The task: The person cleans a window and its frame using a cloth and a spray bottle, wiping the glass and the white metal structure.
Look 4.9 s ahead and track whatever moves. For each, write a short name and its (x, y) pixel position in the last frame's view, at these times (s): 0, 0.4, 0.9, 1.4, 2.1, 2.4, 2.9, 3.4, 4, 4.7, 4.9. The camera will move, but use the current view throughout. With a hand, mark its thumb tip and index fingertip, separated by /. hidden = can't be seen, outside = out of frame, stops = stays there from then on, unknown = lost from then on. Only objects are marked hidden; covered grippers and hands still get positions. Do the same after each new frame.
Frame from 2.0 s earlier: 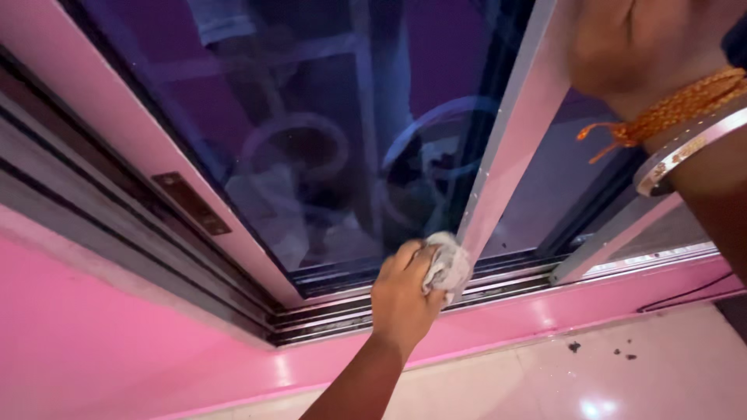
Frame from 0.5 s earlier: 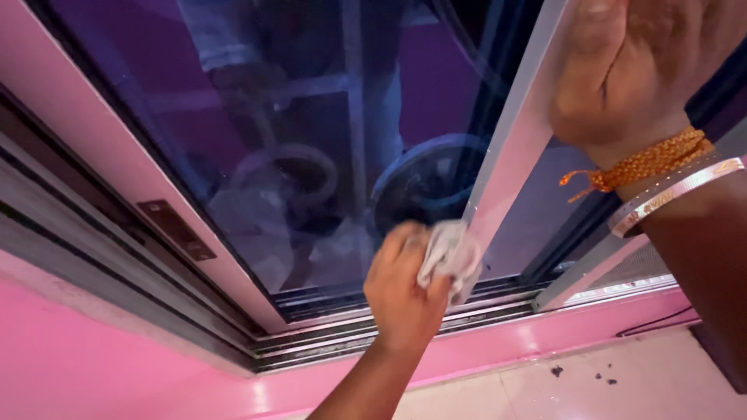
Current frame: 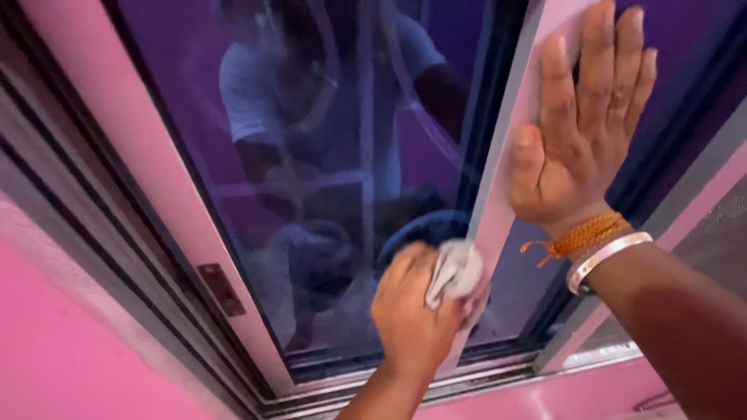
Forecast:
grey-white cleaning cloth: (460, 278) (492, 202) (526, 36) (491, 200) (484, 179) (462, 258) (486, 181) (507, 88) (460, 298) (451, 358) (516, 309)
left hand: (455, 276)/(443, 247) (485, 217)/(467, 175) (503, 65)/(488, 13) (475, 199)/(469, 161) (474, 201)/(461, 157) (456, 262)/(447, 223) (472, 196)/(462, 155) (484, 116)/(476, 61) (455, 303)/(451, 265) (444, 361)/(447, 330) (499, 319)/(498, 274)
right hand: (530, 124)/(551, 39) (541, 117)/(564, 33) (543, 118)/(562, 35) (538, 123)/(556, 43) (538, 128)/(557, 45) (542, 127)/(562, 40) (540, 126)/(558, 43) (537, 126)/(560, 42) (547, 125)/(562, 39) (541, 132)/(564, 46) (605, 159)/(617, 83)

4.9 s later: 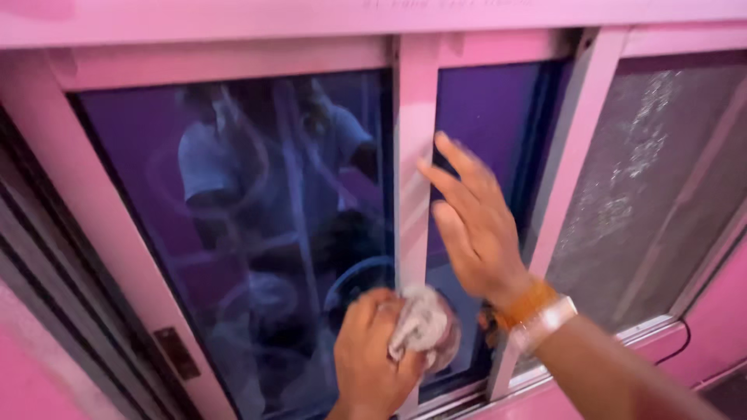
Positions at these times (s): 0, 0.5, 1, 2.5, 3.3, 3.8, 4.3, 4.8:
grey-white cleaning cloth: (424, 327) (572, 137) (626, 89) (550, 278) (541, 321) (543, 247) (532, 288) (524, 299)
left hand: (414, 338)/(405, 301) (543, 153)/(540, 92) (594, 118)/(603, 55) (541, 285)/(536, 250) (538, 332)/(532, 301) (543, 258)/(530, 230) (526, 304)/(515, 274) (520, 313)/(516, 286)
right hand: (445, 209)/(438, 163) (689, 59)/outside (638, 29)/outside (594, 63)/(628, 16) (564, 205)/(571, 158) (560, 219)/(563, 172) (557, 222)/(562, 177) (548, 239)/(558, 193)

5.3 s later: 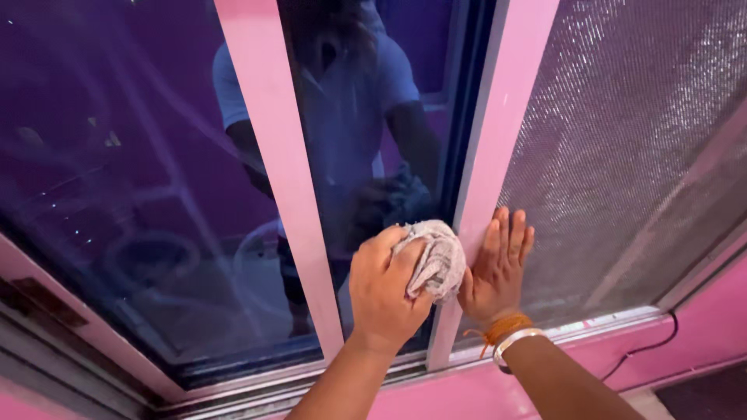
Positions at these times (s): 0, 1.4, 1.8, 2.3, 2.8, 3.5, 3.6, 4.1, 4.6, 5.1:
grey-white cleaning cloth: (434, 259) (436, 304) (432, 289) (424, 342) (429, 321) (405, 367) (402, 370) (311, 398) (329, 381) (357, 382)
sliding glass window panel: (356, 175) (356, 175) (356, 175) (356, 175) (356, 175) (356, 175) (356, 175) (356, 175) (353, 197) (456, 196)
left hand: (435, 276)/(423, 243) (428, 321)/(435, 292) (431, 313)/(419, 277) (417, 364)/(420, 323) (423, 342)/(420, 306) (415, 385)/(427, 363) (411, 388)/(423, 367) outside/(314, 383) (334, 387)/(328, 367) (403, 372)/(407, 362)
right hand: (460, 265)/(496, 220) (459, 278)/(493, 231) (461, 278)/(492, 235) (457, 277)/(494, 229) (456, 275)/(491, 226) (459, 275)/(493, 224) (458, 277)/(493, 224) (454, 275)/(484, 227) (467, 279)/(485, 234) (480, 291)/(492, 248)

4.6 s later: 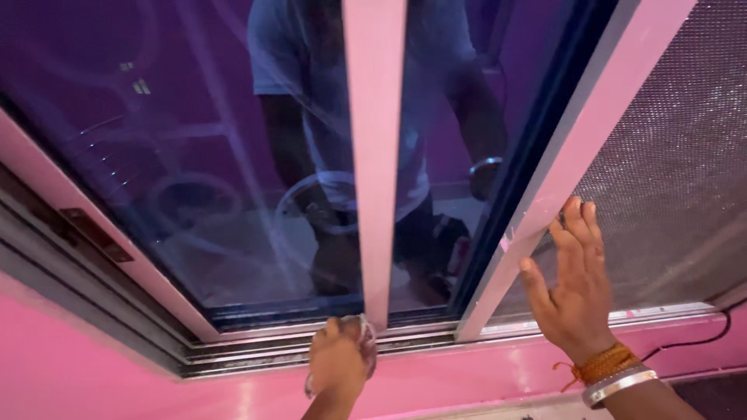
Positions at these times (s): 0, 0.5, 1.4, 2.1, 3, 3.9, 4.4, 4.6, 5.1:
grey-white cleaning cloth: (356, 345) (383, 350) (392, 359) (387, 343) (302, 360) (270, 358) (393, 344) (378, 345) (275, 351)
sliding glass window panel: (414, 157) (518, 172) (480, 265) stops
left hand: (361, 352)/(355, 332) (430, 347)/(435, 337) (262, 364)/(238, 329) (254, 387)/(230, 334) (248, 404)/(232, 338) (244, 409)/(230, 338) (248, 395)/(230, 338) (233, 378)/(207, 337) (229, 401)/(210, 337)
right hand: (525, 261)/(552, 215) (537, 275)/(558, 230) (390, 360)/(415, 319) (382, 350)/(392, 305) (308, 367)/(312, 322) (278, 370)/(282, 324) (392, 355)/(410, 318) (372, 342)/(401, 312) (278, 366)/(288, 322)

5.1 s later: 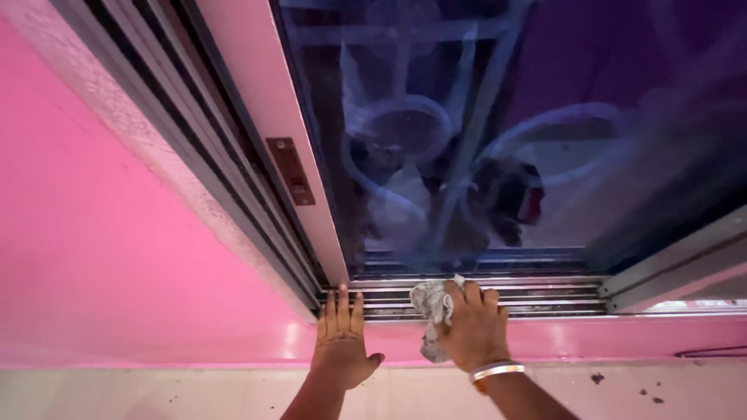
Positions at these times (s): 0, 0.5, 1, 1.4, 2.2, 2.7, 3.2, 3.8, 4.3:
grey-white cleaning cloth: (434, 313) (496, 311) (382, 314) (412, 304) (438, 331) (489, 304) (421, 303) (562, 317) (599, 326)
left hand: (383, 358)/(355, 291) (382, 359)/(354, 292) (380, 345)/(350, 294) (375, 324)/(348, 291) (442, 328)/(419, 283) (394, 334)/(379, 287) (384, 356)/(350, 293) (383, 359)/(356, 292) unknown
right hand: (440, 328)/(446, 283) (503, 314)/(514, 278) (392, 336)/(392, 279) (433, 325)/(436, 280) (440, 350)/(428, 317) (480, 305)/(500, 275) (419, 320)/(433, 285) (537, 317)/(573, 305) (576, 326)/(623, 319)

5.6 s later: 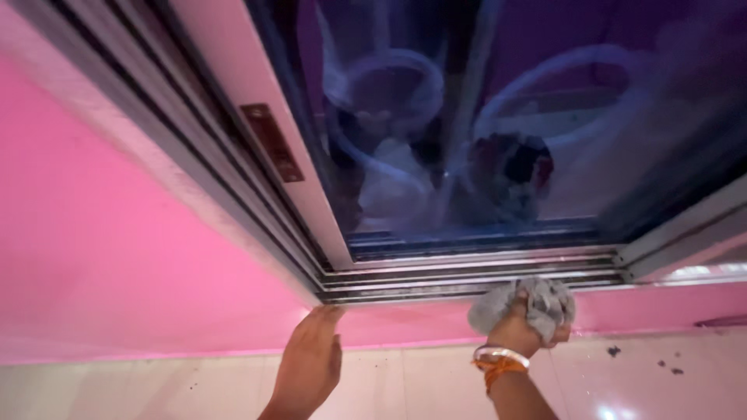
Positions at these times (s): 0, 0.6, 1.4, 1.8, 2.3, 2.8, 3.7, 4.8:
grey-white cleaning cloth: (528, 307) (382, 307) (332, 290) (305, 253) (277, 192) (205, 168) (136, 143) hidden
left hand: (339, 338)/(336, 305) (112, 83)/outside outside outside outside unknown
right hand: (518, 295)/(550, 304) (379, 296)/(402, 280) (318, 301)/(327, 263) (290, 260)/(299, 216) (266, 223)/(277, 163) (194, 199)/(189, 120) (91, 146)/(73, 22) unknown

